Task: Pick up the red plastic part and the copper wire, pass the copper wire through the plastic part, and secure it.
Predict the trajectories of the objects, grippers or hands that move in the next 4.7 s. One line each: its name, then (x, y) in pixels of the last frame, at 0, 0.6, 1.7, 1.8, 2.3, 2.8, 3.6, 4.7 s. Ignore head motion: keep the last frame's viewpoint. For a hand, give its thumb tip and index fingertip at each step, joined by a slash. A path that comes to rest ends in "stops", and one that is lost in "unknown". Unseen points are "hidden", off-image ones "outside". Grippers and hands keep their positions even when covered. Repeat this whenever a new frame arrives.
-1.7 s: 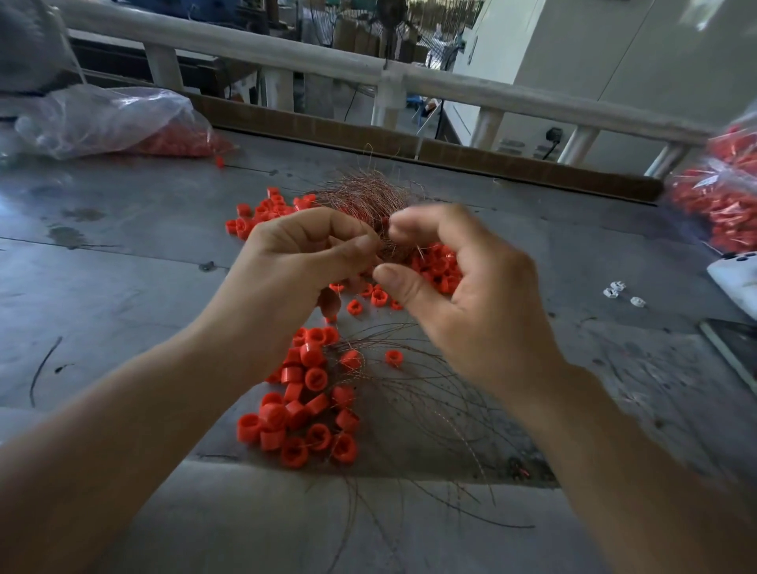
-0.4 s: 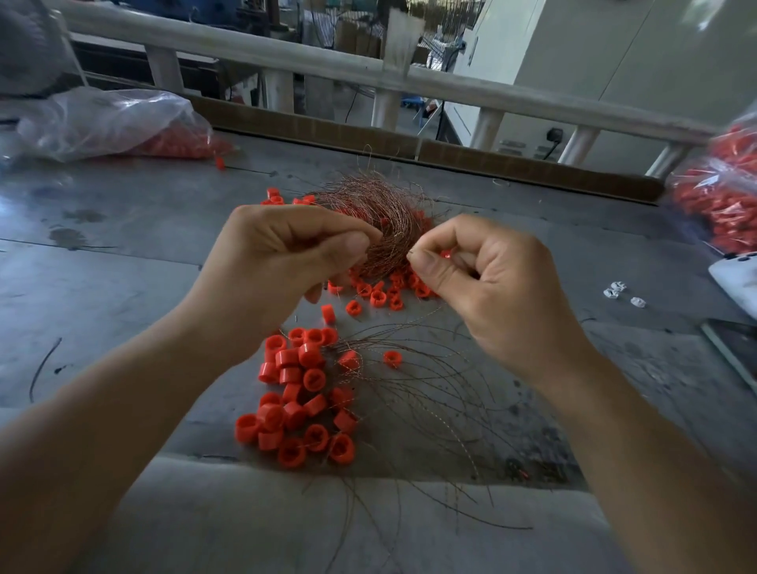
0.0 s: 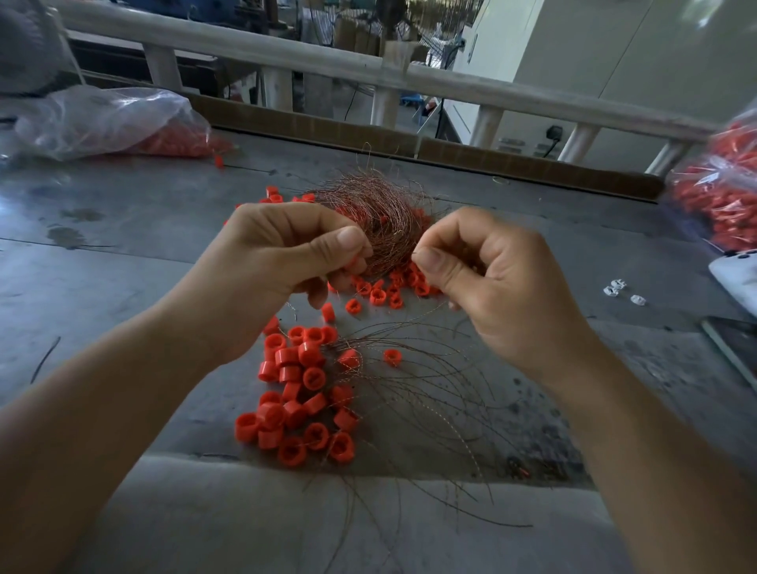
red plastic cap: hidden (362, 262) (380, 257) (380, 257) (369, 251) (378, 253) stops
thin copper wire: (393, 256) (405, 241) (404, 258) (403, 258) (401, 259) (396, 267) (404, 263) (404, 265)
left hand: (375, 245)/(377, 266) (371, 296)/(389, 252) (370, 294)/(400, 249) (370, 291)/(399, 247) (381, 273)/(389, 241) (375, 294)/(402, 249) (359, 264)/(397, 235) (359, 274)/(389, 248)
right hand: (404, 253)/(413, 265) (429, 227)/(415, 238) (408, 252)/(410, 263) (406, 257)/(405, 267) (412, 252)/(411, 267) (394, 265)/(391, 280) (398, 259)/(405, 281) (406, 257)/(407, 280)

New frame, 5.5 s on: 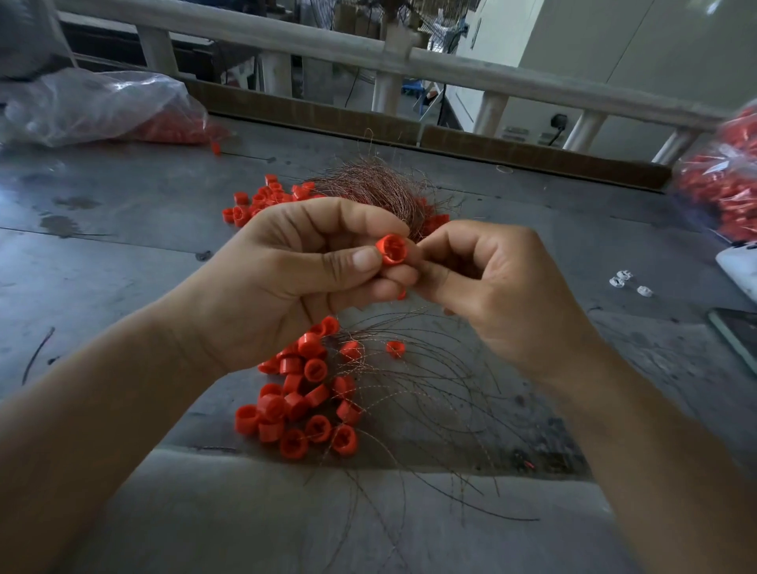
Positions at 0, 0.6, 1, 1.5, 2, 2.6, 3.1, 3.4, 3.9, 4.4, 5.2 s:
red plastic cap: (392, 249) (379, 230) (381, 237) (384, 259) (383, 260) (381, 265) (388, 268) (389, 267) (391, 278) (393, 288) (391, 275)
small red plastic insert: hidden hidden hidden (422, 248) (418, 246) (388, 265) (392, 266) (394, 267) hidden hidden (396, 275)
left hand: (375, 269)/(411, 245) (362, 250)/(396, 226) (366, 256)/(401, 231) (369, 278)/(405, 259) (375, 277)/(406, 258) (376, 282)/(403, 260) (380, 287)/(412, 270) (379, 287)/(412, 264) (420, 282)/(413, 207) (419, 304)/(426, 190) (420, 317)/(423, 171)
right hand: (383, 260)/(393, 277) (443, 269)/(438, 252) (456, 245)/(464, 255) (428, 246)/(410, 236) (418, 257)/(404, 241) (369, 279)/(377, 240) (375, 274)/(382, 231) (372, 279)/(383, 246) (356, 274)/(366, 283) (387, 293)/(375, 291) (369, 284)/(375, 242)

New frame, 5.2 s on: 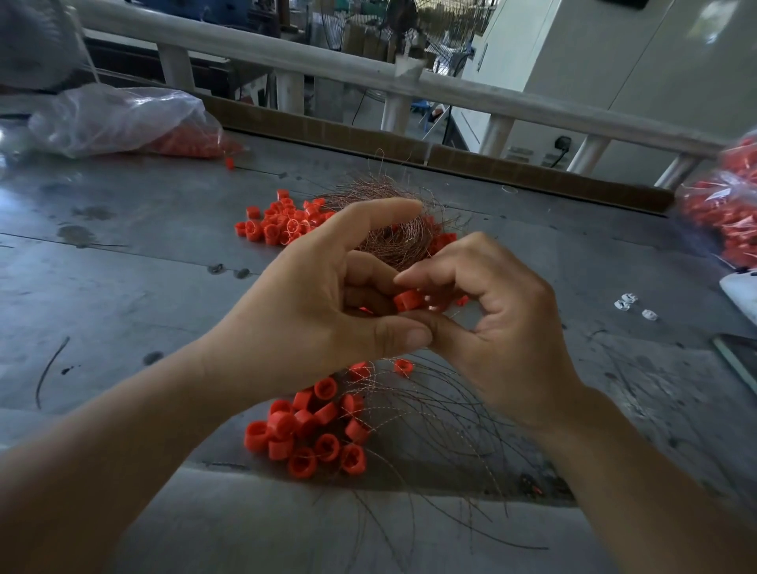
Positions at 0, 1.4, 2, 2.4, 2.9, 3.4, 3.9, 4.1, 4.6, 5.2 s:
red plastic cap: (408, 301) (374, 252) (399, 288) (405, 295) (383, 290) (360, 285) (336, 279) (332, 325) (323, 395) (323, 395)
thin copper wire: hidden (413, 270) (422, 295) hidden hidden hidden (383, 301) (385, 333) (451, 423) (451, 423)
small red plastic insert: (413, 301) (379, 252) (403, 288) (408, 296) (386, 291) (364, 285) (340, 279) (337, 326) hidden hidden
left hand: (438, 345)/(441, 201) (383, 297)/(407, 260) (414, 320)/(408, 226) (415, 318)/(427, 224) (438, 308)/(448, 242) (440, 310)/(425, 240) (346, 267)/(377, 248) (342, 325)/(375, 300) (317, 271)/(328, 235) (321, 265)/(333, 268)
right hand: (385, 307)/(392, 267) (431, 267)/(416, 257) (383, 300)/(387, 258) (374, 305)/(376, 289) (388, 303)/(373, 287) (369, 318)/(366, 291) (395, 307)/(392, 308) (391, 338)/(388, 341) (371, 367)/(383, 360) (415, 306)/(427, 318)

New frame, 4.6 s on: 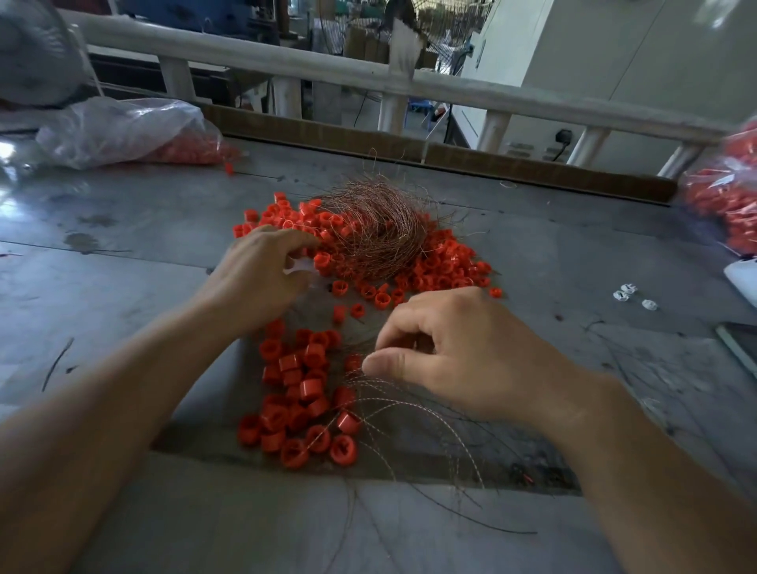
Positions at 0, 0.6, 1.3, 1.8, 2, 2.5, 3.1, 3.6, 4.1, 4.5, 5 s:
red plastic cap: hidden hidden (352, 299) (359, 290) (379, 307) (354, 252) (364, 255) (369, 250) (371, 255) (380, 258) (387, 257)
thin copper wire: hidden hidden hidden (428, 212) (416, 218) (383, 236) (400, 246) (395, 253) (397, 263) (401, 257) (409, 260)
left hand: (309, 269)/(319, 234) (311, 263)/(322, 265) (358, 314)/(373, 296) (382, 313)/(386, 292) (400, 335)/(412, 302) (370, 294)/(390, 239) (371, 295)/(375, 253) (363, 272)/(390, 241) (373, 291)/(402, 239) (368, 285)/(405, 226) (365, 282)/(407, 225)
right hand: (352, 358)/(368, 353) (400, 299)/(413, 312) (438, 240)/(427, 235) (454, 213)/(440, 204) (397, 247)/(382, 238) (385, 244)/(372, 229) (408, 246)/(408, 247) (402, 253)/(407, 262) (401, 256)/(407, 275) (397, 256)/(404, 278) (406, 250)/(417, 270)

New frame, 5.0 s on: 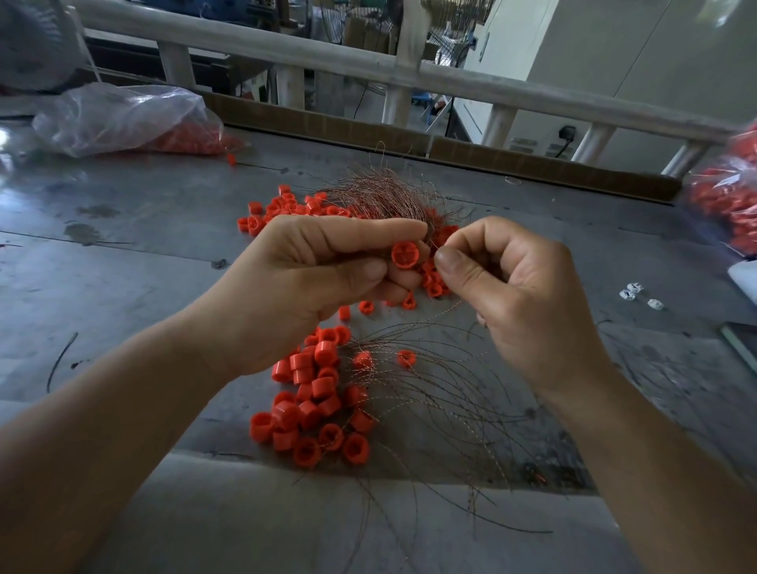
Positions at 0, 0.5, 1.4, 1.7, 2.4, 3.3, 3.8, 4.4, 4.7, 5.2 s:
red plastic cap: (406, 254) (400, 254) (392, 249) (395, 254) (392, 271) (390, 274) (388, 275) (384, 273) (388, 280) (395, 287)
thin copper wire: (428, 258) (417, 269) (426, 277) (430, 286) hidden hidden hidden hidden hidden hidden
small red plastic insert: hidden hidden hidden hidden (420, 262) (400, 273) (398, 273) (395, 273) (396, 279) (399, 287)
left hand: (383, 280)/(427, 222) (384, 275)/(427, 234) (379, 270)/(417, 242) (379, 275)/(421, 247) (386, 287)/(415, 268) (388, 291)/(419, 258) (387, 291)/(415, 263) (379, 286)/(403, 261) (384, 293)/(416, 257) (390, 303)/(417, 282)
right hand: (423, 247)/(436, 269) (403, 267)/(409, 282) (439, 279)/(426, 268) (435, 284)/(436, 286) (418, 271)/(406, 241) (394, 290)/(393, 254) (393, 288)/(392, 254) (388, 284)/(396, 233) (387, 289)/(400, 234) (385, 298)/(393, 254)

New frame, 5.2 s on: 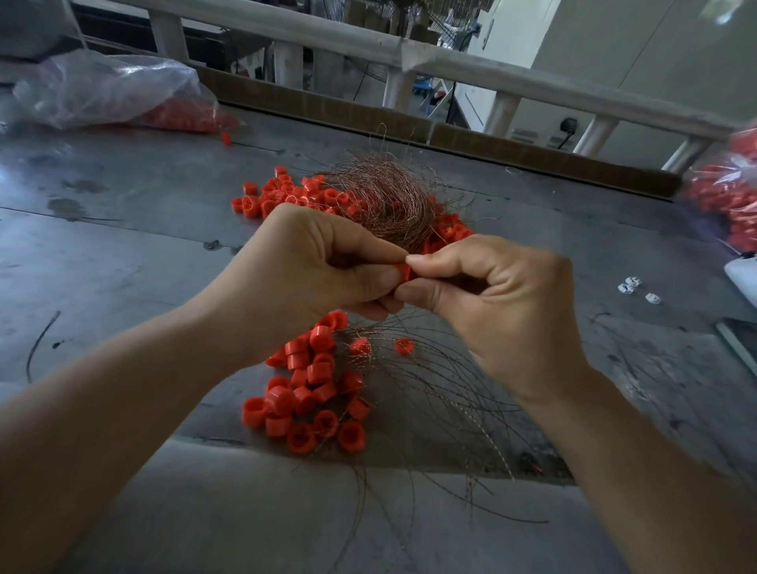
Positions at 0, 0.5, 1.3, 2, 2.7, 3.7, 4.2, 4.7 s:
red plastic cap: (403, 272) (407, 271) (413, 286) hidden hidden hidden (313, 381) (313, 381)
small red plastic insert: (408, 272) (412, 270) (416, 286) hidden hidden hidden hidden hidden
left hand: (399, 288)/(427, 267) (403, 288)/(433, 263) (426, 312)/(442, 239) (428, 299)/(444, 238) (376, 244)/(421, 200) (316, 256)/(329, 246) (286, 237)/(299, 173) (280, 238)/(301, 219)
right hand: (393, 284)/(401, 238) (397, 275)/(409, 232) (383, 293)/(391, 295) (368, 325)/(376, 279) (401, 266)/(399, 232) (389, 337)/(384, 340) (398, 290)/(408, 308) (447, 239)/(461, 269)

